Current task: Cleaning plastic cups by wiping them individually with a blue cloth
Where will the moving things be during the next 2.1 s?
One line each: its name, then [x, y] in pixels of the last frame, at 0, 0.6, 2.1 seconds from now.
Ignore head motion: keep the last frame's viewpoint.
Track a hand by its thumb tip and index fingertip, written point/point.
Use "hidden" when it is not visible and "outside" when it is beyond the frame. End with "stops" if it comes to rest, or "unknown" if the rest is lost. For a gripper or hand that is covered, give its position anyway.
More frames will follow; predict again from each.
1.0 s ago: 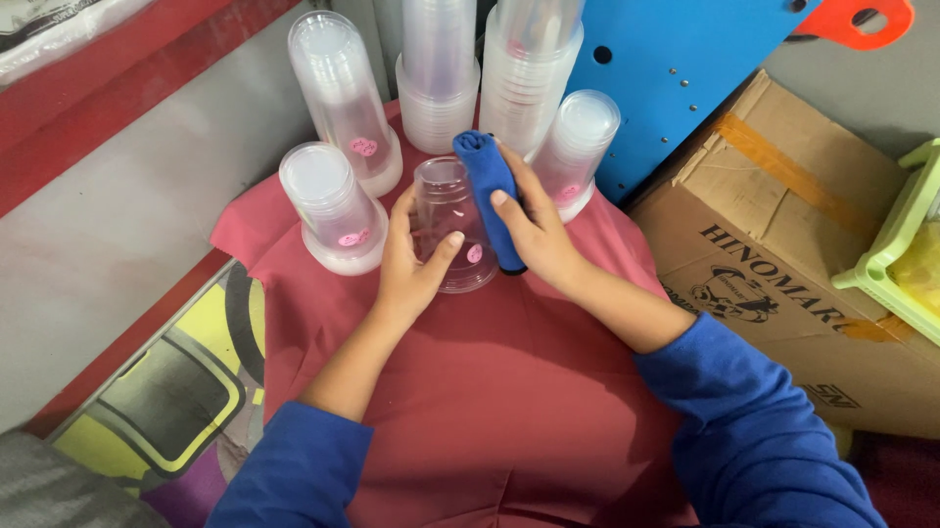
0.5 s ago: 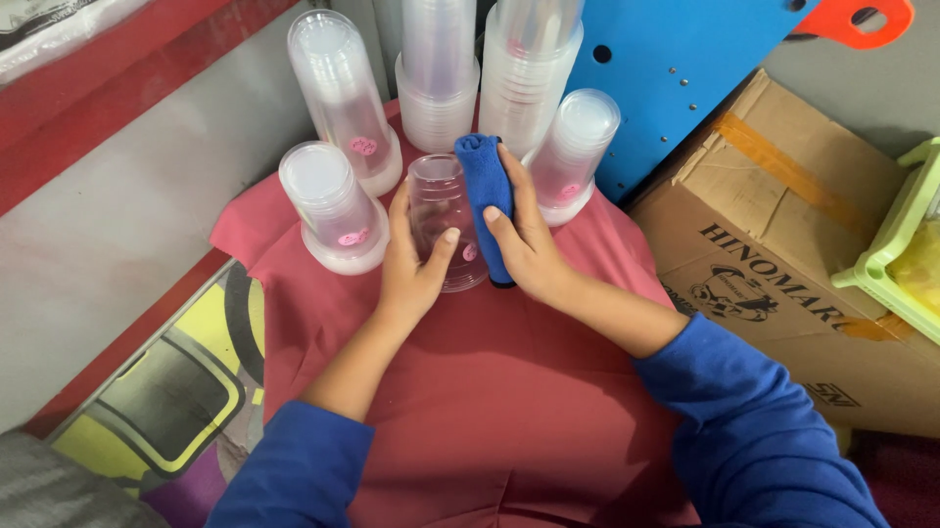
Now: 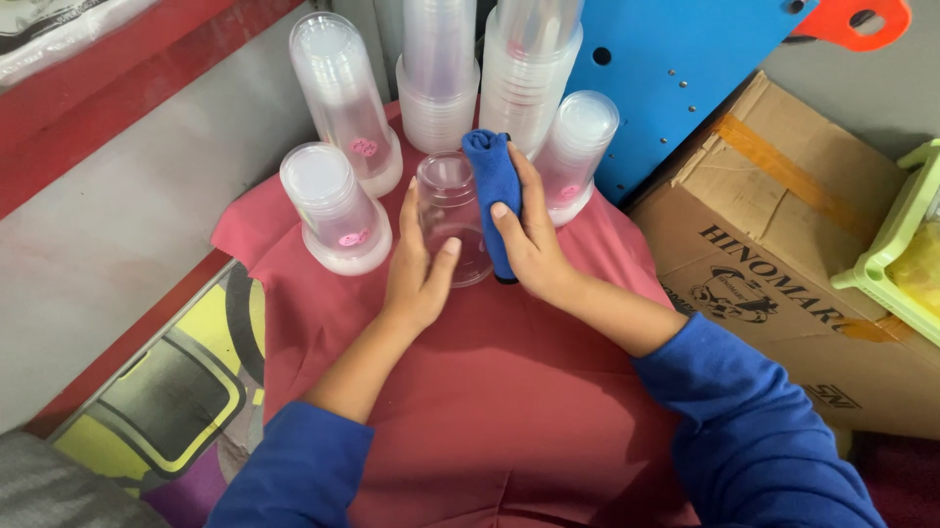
left hand: [454, 239]/[412, 179] [467, 247]/[427, 177] [472, 253]/[426, 180]

